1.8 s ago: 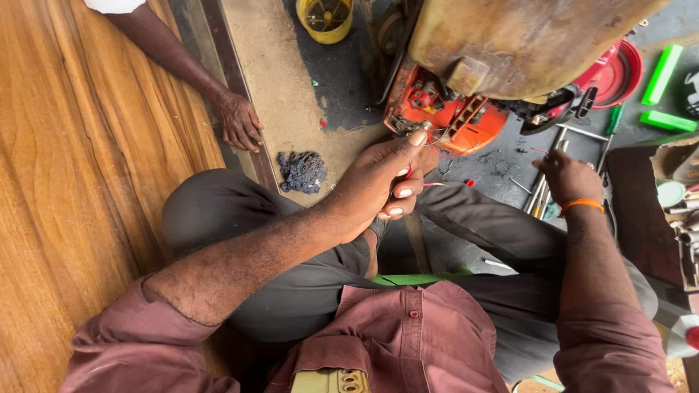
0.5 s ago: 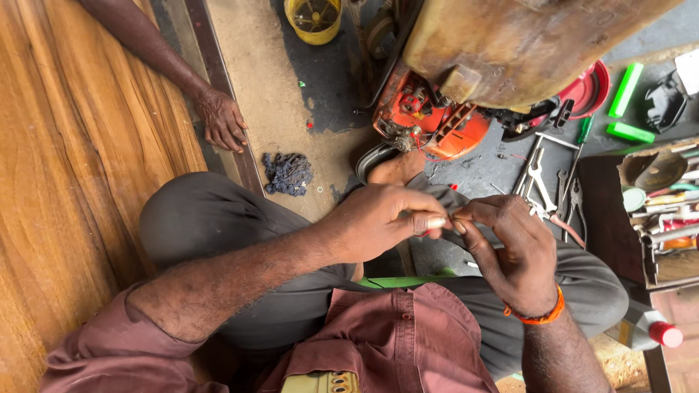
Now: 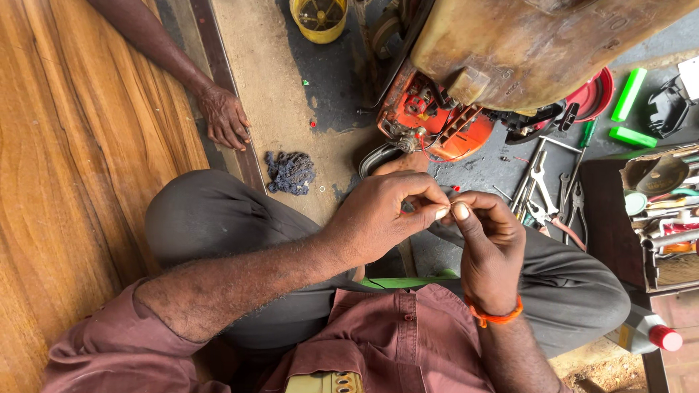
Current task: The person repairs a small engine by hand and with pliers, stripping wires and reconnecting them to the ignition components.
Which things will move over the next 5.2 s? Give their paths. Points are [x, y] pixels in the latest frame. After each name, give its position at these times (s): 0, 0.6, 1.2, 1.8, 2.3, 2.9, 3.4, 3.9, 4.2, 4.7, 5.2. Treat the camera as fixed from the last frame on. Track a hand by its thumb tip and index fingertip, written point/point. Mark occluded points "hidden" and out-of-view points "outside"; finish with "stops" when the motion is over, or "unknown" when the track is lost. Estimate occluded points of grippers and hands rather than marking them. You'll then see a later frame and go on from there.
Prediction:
red and black wire with green connector: [448, 206] [444, 199] [445, 210] [439, 211] [442, 217] [432, 222] [437, 223] [441, 226] [441, 233] [415, 215] [407, 248]
left hand: [440, 213]/[441, 204] [434, 207]/[429, 197] [438, 212]/[432, 203] [435, 215]/[426, 206] [431, 222]/[427, 213] [431, 230]/[418, 219] [432, 224]/[432, 211] [436, 227]/[427, 218] [437, 234]/[420, 226] [422, 220]/[416, 219] [404, 248]/[403, 255]
right hand: [458, 210]/[456, 203] [453, 209]/[451, 195] [440, 222]/[455, 202] [467, 229]/[465, 221] [453, 224]/[457, 216] [457, 228]/[463, 216] [445, 235]/[444, 224] [443, 230]/[449, 221] [450, 223]/[457, 220] [527, 216]/[568, 182] [415, 263]/[422, 238]

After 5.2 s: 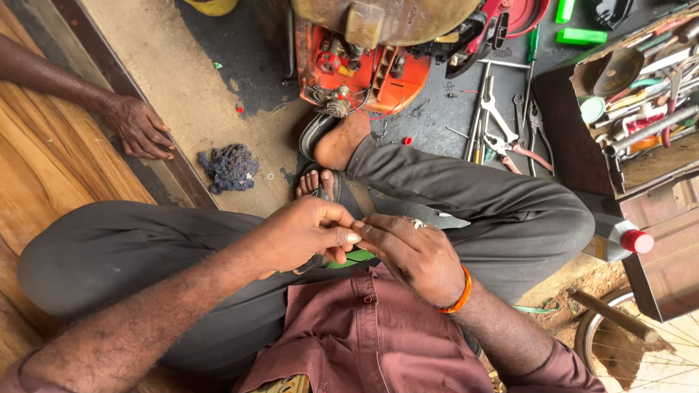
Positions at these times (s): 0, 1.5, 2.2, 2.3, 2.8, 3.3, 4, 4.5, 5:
red and black wire with green connector: [356, 234] [351, 206] [314, 148] [314, 150] [318, 162] [348, 177] [356, 186] [351, 187] [349, 185]
short black wire sleeve: hidden hidden hidden hidden hidden [411, 157] [399, 166] [396, 165] [392, 167]
left hand: [355, 234]/[358, 239] [343, 211]/[334, 211] [309, 156]/[307, 152] [310, 157]/[309, 152] [318, 168]/[317, 163] [343, 187]/[349, 175] [346, 192]/[350, 187] stops
right hand: [366, 248]/[362, 223] [419, 215]/[407, 225] [434, 81]/[438, 78] [434, 81]/[437, 72] [425, 116]/[432, 107] [421, 157]/[425, 155] [415, 167]/[410, 156] [411, 162]/[407, 152] [409, 165]/[404, 156]

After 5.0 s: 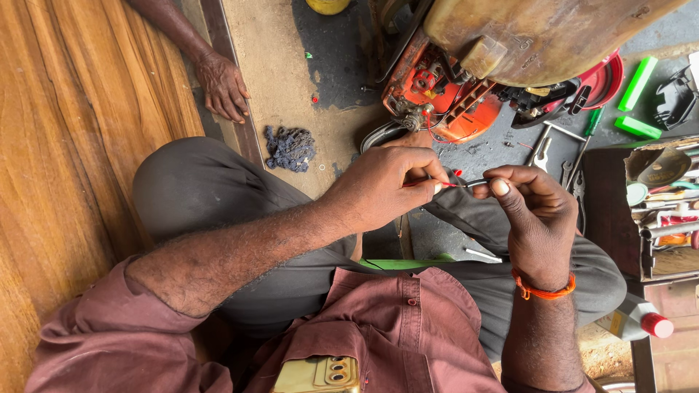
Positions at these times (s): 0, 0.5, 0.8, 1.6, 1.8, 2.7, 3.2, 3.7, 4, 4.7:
red and black wire with green connector: [442, 184] [441, 190] [434, 197] [455, 162] [475, 151] [459, 107] [461, 114] [460, 117] [463, 116] [475, 115]
short black wire sleeve: [477, 182] [454, 190] [445, 197] [470, 163] hidden hidden hidden hidden hidden hidden
left hand: [439, 187]/[438, 183] [440, 195]/[444, 187] [432, 199]/[440, 194] [455, 158]/[451, 168] [471, 153]/[470, 154] [456, 102]/[451, 102] [458, 118]/[453, 117] [461, 120]/[457, 117] [462, 119]/[457, 117] [478, 110]/[473, 106]
right hand: [496, 185]/[492, 176] [468, 194]/[463, 186] [464, 202]/[456, 188] [482, 166]/[476, 166] [481, 154]/[476, 154] [483, 102]/[480, 105] [489, 100]/[484, 97] [483, 99]/[478, 94] [483, 97]/[477, 96] [488, 117]/[482, 111]

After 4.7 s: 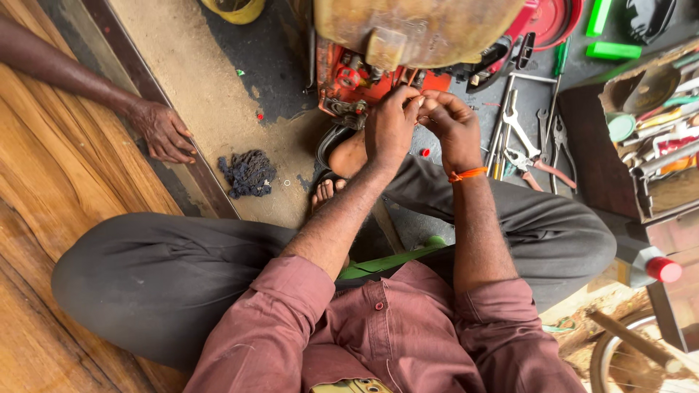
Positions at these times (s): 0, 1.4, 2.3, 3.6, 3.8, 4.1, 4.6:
red and black wire with green connector: [421, 103] [430, 101] [410, 214] [377, 217] [376, 214] [357, 188] [347, 188]
short black wire sleeve: hidden hidden hidden hidden [390, 211] [426, 200] hidden
left hand: [421, 97]/[415, 94] [429, 71]/[417, 74] [405, 223]/[403, 206] [366, 216]/[369, 205] [364, 219]/[374, 225] [352, 201]/[362, 199] [344, 199]/[346, 195]
right hand: [435, 101]/[428, 96] [453, 95]/[449, 93] [433, 199]/[429, 195] [391, 228]/[387, 219] [400, 221]/[389, 205] [437, 209]/[431, 194] [411, 216]/[409, 205]

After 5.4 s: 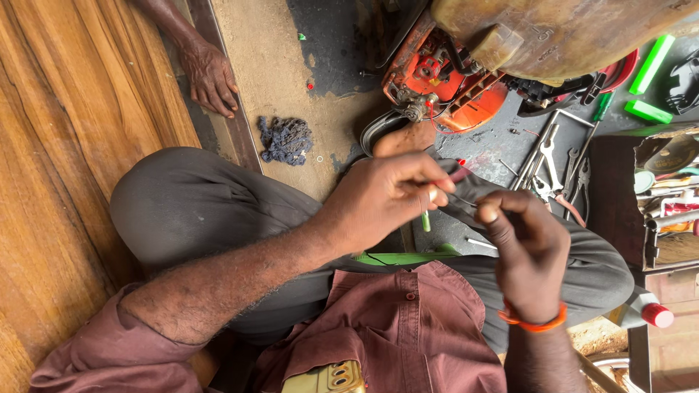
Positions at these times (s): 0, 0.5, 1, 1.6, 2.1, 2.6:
red and black wire with green connector: [447, 193] [461, 224] [439, 225] [433, 223] [430, 224] [435, 207]
left hand: [436, 196]/[446, 187] [455, 224]/[453, 213] [435, 225]/[431, 216] [428, 227]/[427, 216] [421, 219]/[420, 221] [420, 207]/[418, 205]
right hand: [484, 211]/[486, 208] [468, 227]/[474, 218] [452, 232]/[452, 222] [449, 236]/[448, 220] [442, 238]/[446, 228] [477, 226]/[477, 204]

